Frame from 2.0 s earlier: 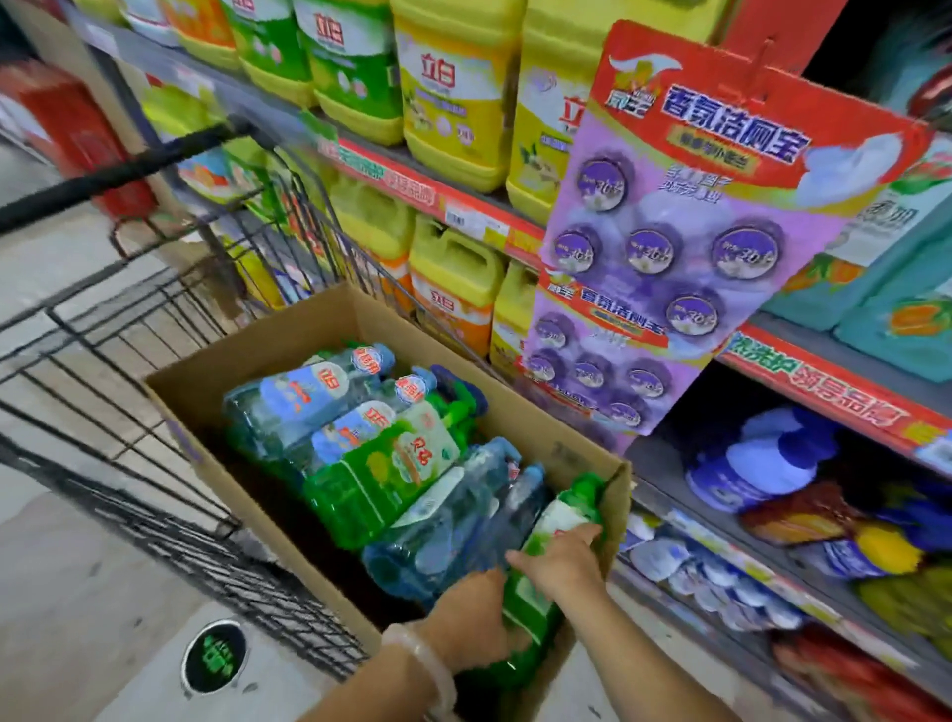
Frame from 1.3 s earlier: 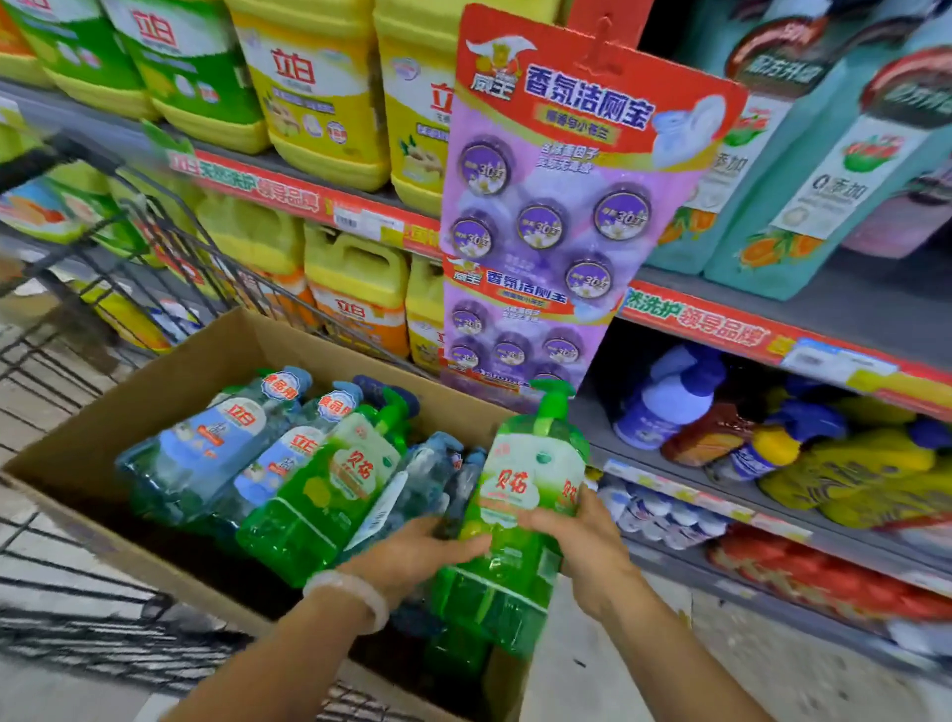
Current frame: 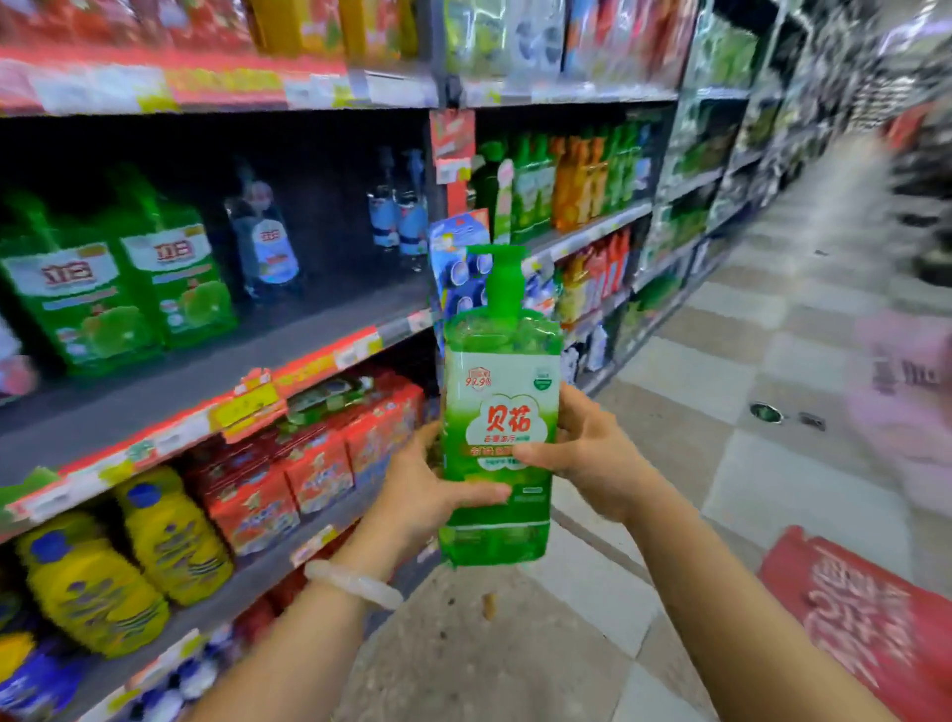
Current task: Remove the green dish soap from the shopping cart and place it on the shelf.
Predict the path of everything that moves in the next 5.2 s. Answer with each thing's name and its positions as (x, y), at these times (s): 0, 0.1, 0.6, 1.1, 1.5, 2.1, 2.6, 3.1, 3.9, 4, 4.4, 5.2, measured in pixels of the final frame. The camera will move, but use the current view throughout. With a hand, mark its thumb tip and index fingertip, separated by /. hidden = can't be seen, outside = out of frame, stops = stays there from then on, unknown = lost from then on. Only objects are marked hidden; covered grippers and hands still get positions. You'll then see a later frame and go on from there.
green dish soap pump bottle: (500, 424) (537, 385) (615, 253) (632, 213) (586, 187) (561, 184) (560, 187) (561, 187) (556, 193) stops
left hand: (505, 499)/(479, 433) (537, 459)/(519, 403) (613, 303)/(594, 275) (631, 253)/(612, 233) (587, 226)/(564, 209) (568, 213)/(542, 202) (566, 215)/(540, 201) (567, 214)/(541, 201) (558, 276)/(532, 267) (560, 293)/(535, 287) (581, 416)/(558, 420) outside
right hand: (512, 460)/(510, 392) (544, 422)/(545, 363) (621, 283)/(620, 258) (633, 241)/(626, 215) (590, 210)/(581, 181) (566, 207)/(555, 186) (562, 209)/(554, 195) (564, 207)/(556, 194) (562, 271)/(546, 269) (559, 287)/(544, 284) (580, 420)/(545, 416) outside

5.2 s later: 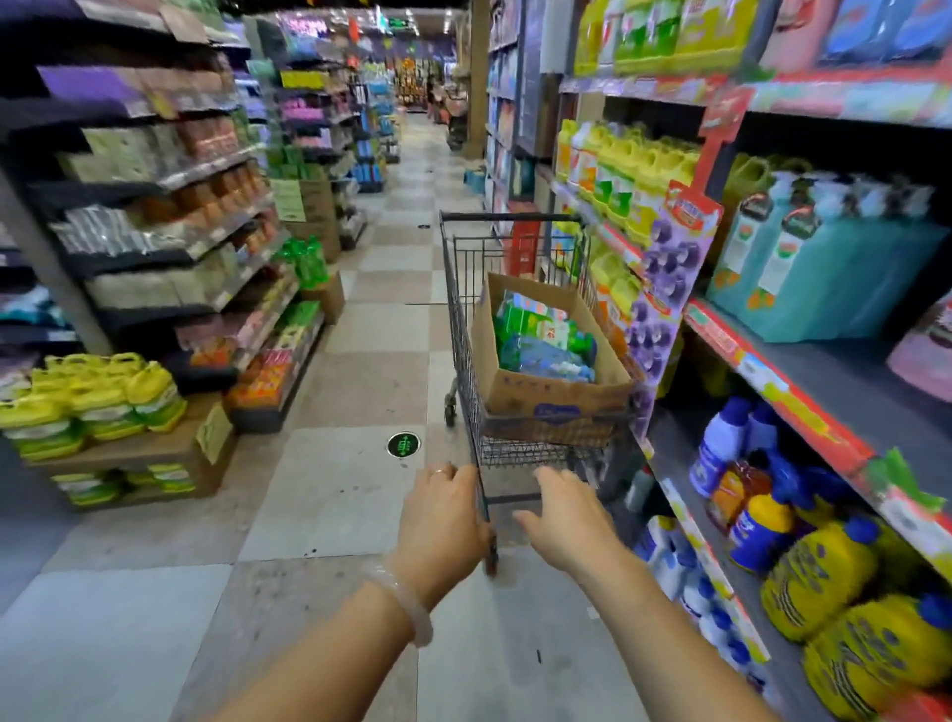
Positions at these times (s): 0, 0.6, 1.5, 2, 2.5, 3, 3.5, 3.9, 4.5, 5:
green dish soap pump bottle: (541, 327) (541, 327) (541, 327) (535, 329) (541, 310) (572, 311) (575, 446) outside hidden hidden
left hand: (491, 513)/(474, 470) (484, 337)/(481, 319) (528, 315)/(531, 307) (530, 323)/(534, 335) (531, 309)/(537, 303) (537, 320)/(563, 315) (524, 453)/(564, 438) outside unknown
right hand: (514, 502)/(534, 472) (493, 342)/(511, 335) (532, 325)/(543, 330) (529, 334)/(546, 336) (533, 310)/(562, 333) (542, 323)/(578, 322) (526, 461)/(573, 457) outside unknown

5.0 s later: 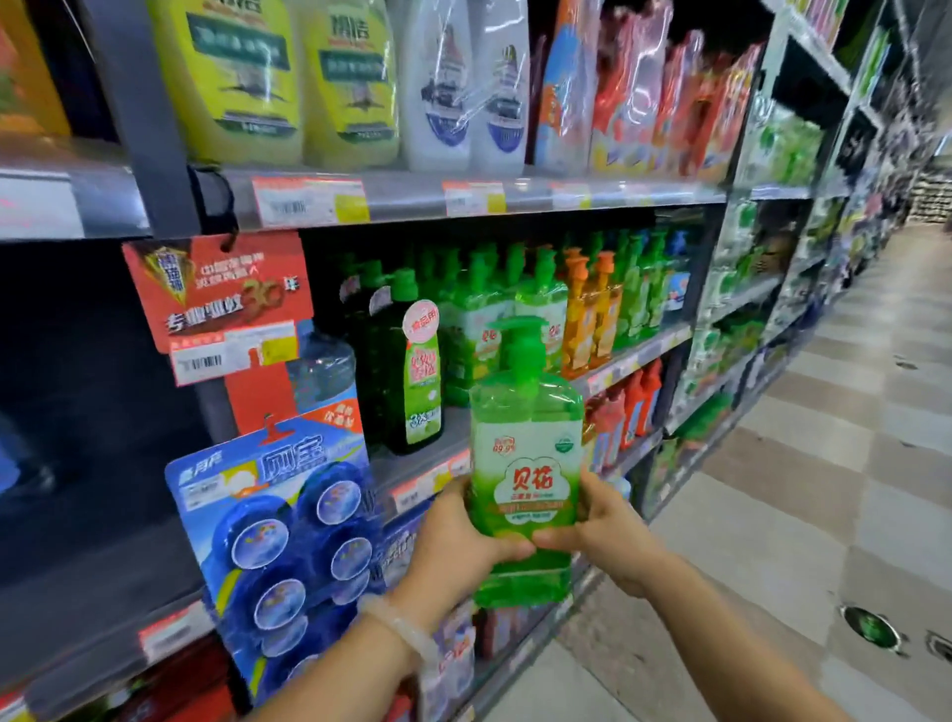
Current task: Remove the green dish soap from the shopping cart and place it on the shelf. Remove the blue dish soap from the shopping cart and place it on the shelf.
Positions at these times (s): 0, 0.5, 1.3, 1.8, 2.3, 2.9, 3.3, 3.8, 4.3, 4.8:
green dish soap pump bottle: (525, 476) (511, 344) (498, 343) stops
left hand: (531, 553)/(496, 486) (520, 394)/(483, 357) (516, 381)/(475, 357) (520, 380)/(473, 355) (521, 413)/(478, 383) outside unknown
right hand: (535, 544)/(531, 470) (518, 395)/(516, 350) (506, 382)/(521, 381) (508, 375)/(526, 385) (521, 401)/(514, 394) outside unknown

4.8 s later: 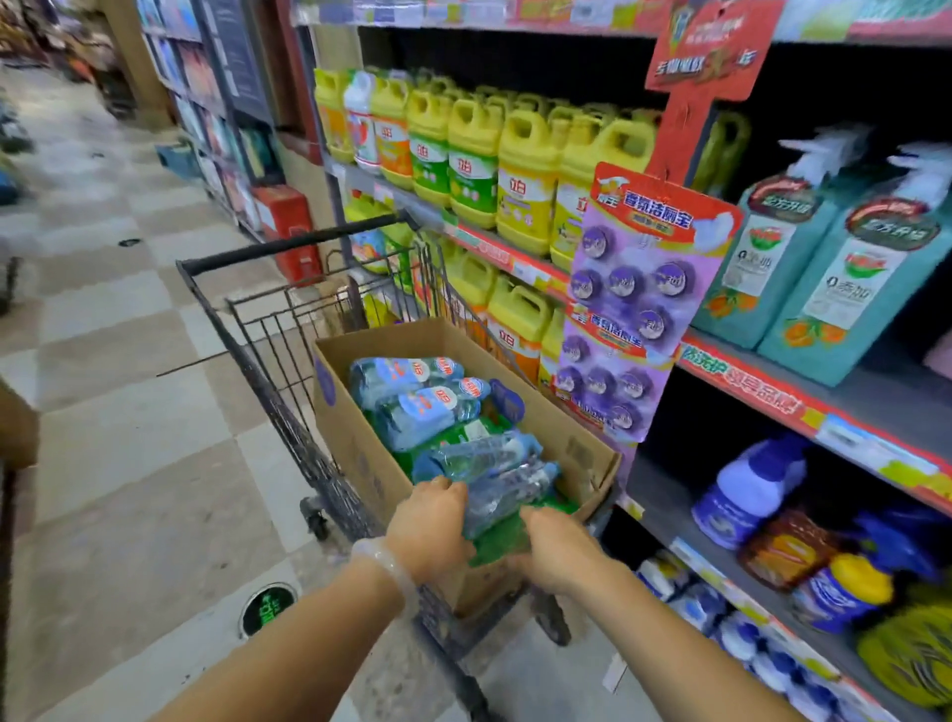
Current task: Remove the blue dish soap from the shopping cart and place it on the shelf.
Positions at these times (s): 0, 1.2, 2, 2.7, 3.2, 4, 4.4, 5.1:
clear blue dish soap pump bottle: (472, 459) (462, 452) (578, 430) hidden hidden hidden hidden hidden
left hand: (470, 536)/(460, 491) (462, 447)/(478, 445) (554, 474)/(595, 435) unknown
right hand: (506, 556)/(519, 524) (465, 439)/(495, 462) (561, 443)/(623, 440) unknown

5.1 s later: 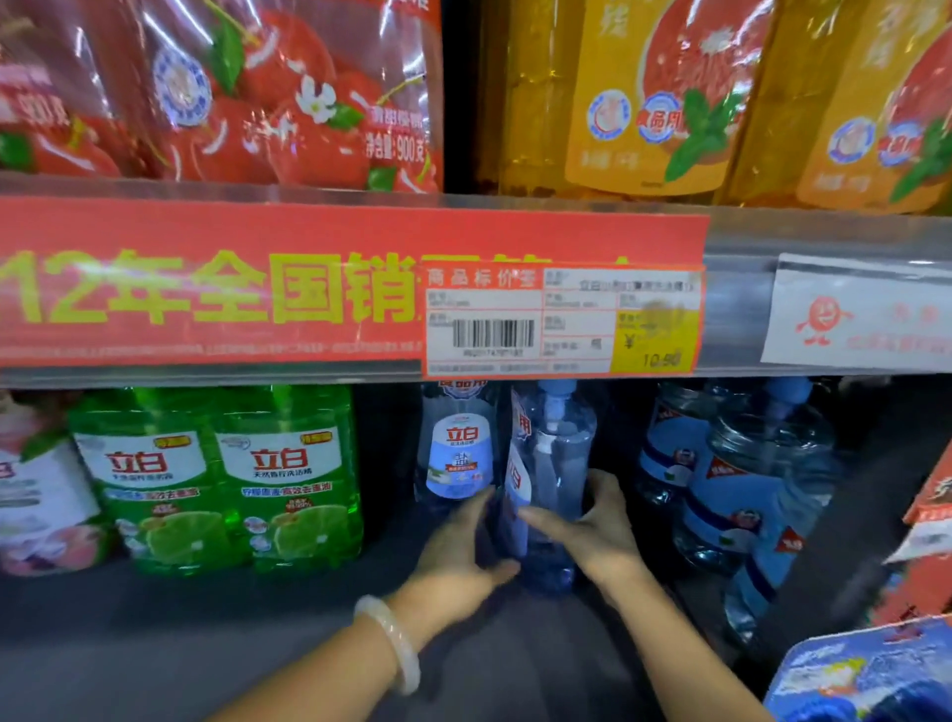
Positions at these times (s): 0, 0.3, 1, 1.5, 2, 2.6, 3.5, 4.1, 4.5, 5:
clear blue dish soap pump bottle: (546, 484) (546, 469) (551, 467) (556, 452) stops
left hand: (517, 557)/(503, 476) (543, 520)/(523, 470) (521, 513)/(506, 479) (470, 588)/(472, 529) outside unknown
right hand: (516, 515)/(561, 477) (556, 490)/(577, 460) (543, 505)/(567, 472) (483, 582)/(505, 539) outside unknown

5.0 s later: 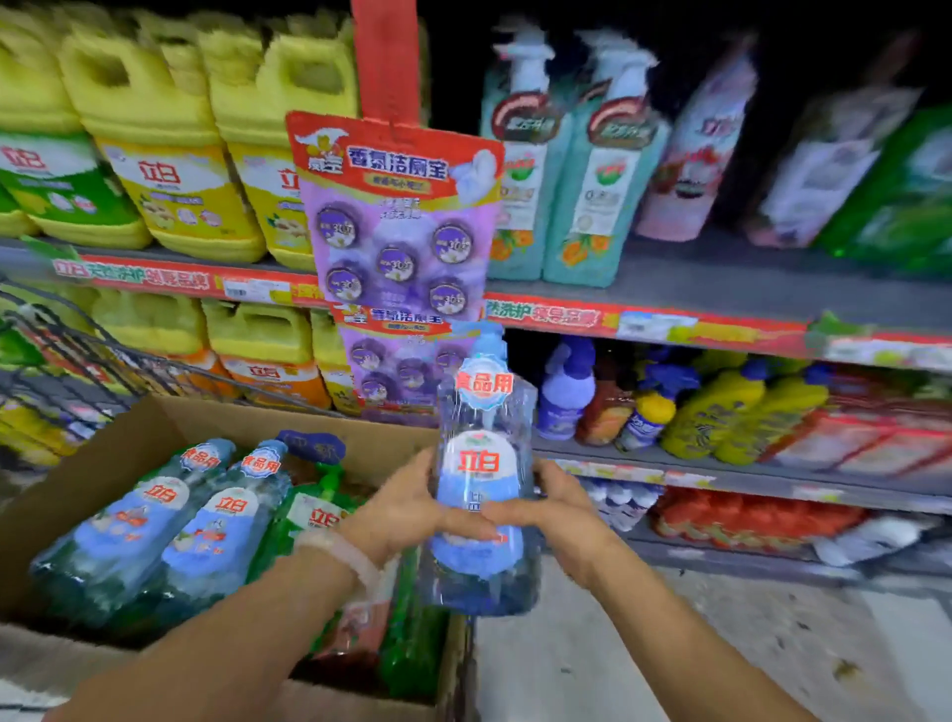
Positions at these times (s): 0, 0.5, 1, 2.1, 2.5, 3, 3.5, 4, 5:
clear blue dish soap pump bottle: (482, 484) outside outside outside outside outside outside outside hidden
left hand: (488, 548)/(486, 480) outside outside outside outside outside outside outside outside
right hand: (483, 523)/(495, 478) outside outside outside outside outside outside outside (651, 719)/(601, 658)

